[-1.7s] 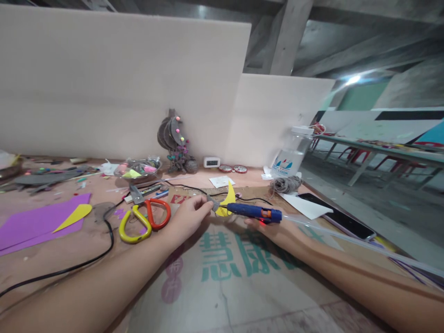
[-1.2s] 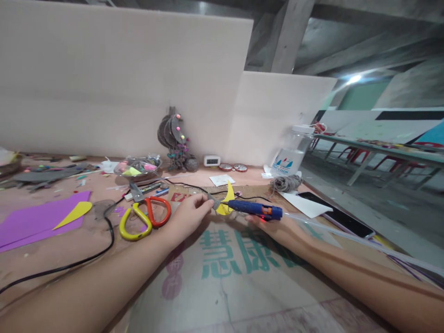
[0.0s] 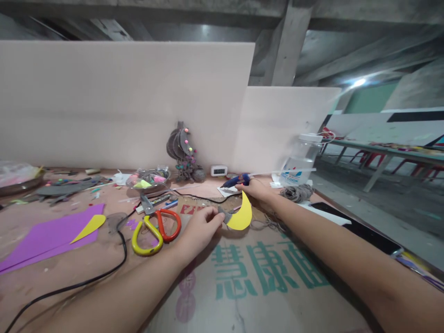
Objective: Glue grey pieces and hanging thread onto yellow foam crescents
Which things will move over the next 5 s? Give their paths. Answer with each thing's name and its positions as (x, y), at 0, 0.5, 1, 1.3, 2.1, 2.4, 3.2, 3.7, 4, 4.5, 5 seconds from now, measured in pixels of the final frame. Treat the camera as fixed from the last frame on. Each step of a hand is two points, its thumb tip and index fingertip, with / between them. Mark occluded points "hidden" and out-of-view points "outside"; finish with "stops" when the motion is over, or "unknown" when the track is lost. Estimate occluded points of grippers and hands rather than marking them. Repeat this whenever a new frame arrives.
yellow foam crescent with grey tip: (241, 216) (240, 213) (235, 205) (237, 209) (240, 216) (241, 219) (249, 225) (249, 220) (249, 220) (250, 222) (240, 208)
loose grey twine: (264, 223) (264, 223) (264, 223) (278, 224) (271, 223) (274, 224) (278, 223) (276, 223) hidden hidden hidden
right hand: (237, 185)/(240, 187) (252, 189)/(251, 186) (232, 245)/(229, 233) (223, 238)/(222, 239) (243, 200)/(242, 200) (245, 201)/(244, 201) (247, 196)/(246, 197) (244, 200)/(234, 195) (241, 215)/(228, 207) (238, 214)/(238, 215) (251, 199)/(243, 202)

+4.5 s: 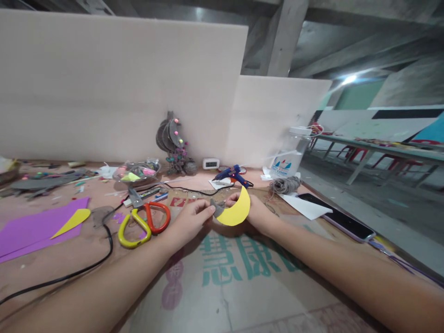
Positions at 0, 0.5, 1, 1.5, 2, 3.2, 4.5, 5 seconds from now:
yellow foam crescent with grey tip: (238, 211) (228, 197) (229, 197) (228, 195) (228, 196) (226, 195) (210, 231) (212, 229)
left hand: (215, 206)/(209, 218) (210, 198)/(206, 210) (219, 206)/(216, 208) (220, 210)/(218, 210) (218, 208)/(219, 210) (219, 209)/(218, 213) (218, 199)/(210, 212) (215, 199)/(209, 210)
right hand: (227, 203)/(227, 205) (240, 188)/(232, 192) (230, 200)/(230, 208) (225, 208)/(230, 219) (225, 208)/(231, 220) (225, 209)/(226, 217) (233, 215)/(225, 209) (231, 206)/(227, 209)

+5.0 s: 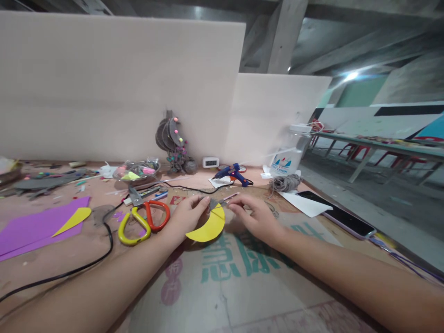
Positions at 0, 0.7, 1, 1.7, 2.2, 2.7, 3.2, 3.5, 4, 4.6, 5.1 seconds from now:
blue hot glue gun: (231, 171) (231, 171) (231, 171) (230, 170) (232, 166) (249, 184) (247, 216) (245, 217) stops
loose grey twine: (271, 211) (256, 209) (258, 206) (232, 232) stops
right hand: (230, 205)/(226, 208) (244, 189)/(239, 189) (249, 189)/(244, 182) (234, 179)/(237, 174) (232, 174)/(237, 177) (243, 194)/(244, 196) (241, 223)/(245, 224) (239, 223)/(241, 221) (238, 225)/(242, 223) (237, 226)/(242, 225) (237, 226)/(239, 222)

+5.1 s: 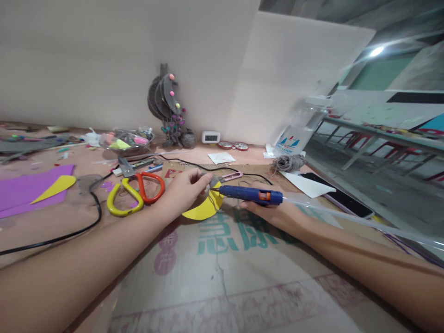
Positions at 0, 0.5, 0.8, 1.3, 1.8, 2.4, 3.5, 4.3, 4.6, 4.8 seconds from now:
blue hot glue gun: (253, 194) (253, 193) (253, 194) (254, 192) (255, 189) (257, 188) (266, 146) (234, 146) stops
yellow foam crescent with grey tip: (207, 207) (208, 207) (208, 207) (208, 207) (209, 207) (209, 207) (213, 206) (214, 205) (213, 203) (212, 200)
right hand: (239, 201)/(240, 198) (240, 200)/(239, 196) (239, 201)/(242, 200) (244, 199)/(250, 201) (244, 197)/(248, 197) (245, 193)/(245, 192) (257, 155)/(255, 158) (235, 153)/(239, 152) (247, 158)/(246, 149) (233, 183)/(231, 168)

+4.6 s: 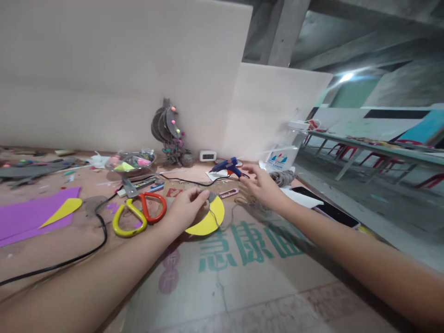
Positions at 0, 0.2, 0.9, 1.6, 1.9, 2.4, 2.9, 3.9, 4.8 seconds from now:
yellow foam crescent with grey tip: (212, 220) (211, 217) (209, 218) (210, 219) (210, 218) (210, 218) (212, 221) (214, 228) (215, 234)
loose grey twine: (254, 203) (254, 203) (224, 209) (228, 208) (247, 204) (234, 211) (226, 211) (228, 204) (230, 199)
left hand: (211, 191)/(205, 203) (208, 189)/(204, 201) (209, 189)/(203, 201) (209, 190)/(203, 202) (209, 189)/(203, 202) (209, 190)/(204, 202) (210, 192)/(205, 204) (215, 198)/(210, 209) (220, 204)/(213, 213)
right hand: (240, 177)/(239, 169) (229, 201)/(226, 187) (230, 214)/(230, 222) (234, 214)/(234, 220) (241, 234)/(245, 231) (237, 200)/(232, 198) (229, 208)/(227, 211) (230, 203)/(230, 204) (232, 200)/(231, 200)

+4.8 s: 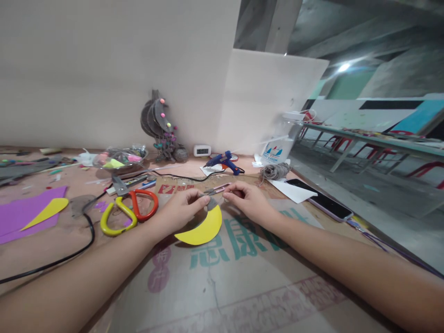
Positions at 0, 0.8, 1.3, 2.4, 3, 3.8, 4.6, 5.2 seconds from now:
yellow foam crescent with grey tip: (207, 228) (211, 218) (216, 215) (220, 229) (215, 210) (221, 194) (221, 180) (229, 187)
loose grey twine: (221, 193) (261, 193) (262, 193) (262, 193) (262, 193) (262, 193) (261, 194) (258, 197)
left hand: (211, 198)/(205, 208) (207, 190)/(205, 199) (205, 190)/(204, 186) (212, 200)/(214, 206) (202, 185)/(202, 193) (205, 186)/(201, 202) (202, 186)/(199, 197) (208, 190)/(207, 195)
right hand: (225, 194)/(224, 195) (222, 201)/(223, 210) (222, 199)/(224, 208) (221, 198)/(221, 201) (225, 195)/(220, 197) (234, 202)/(225, 200) (225, 197)/(220, 197) (216, 209)/(204, 203)

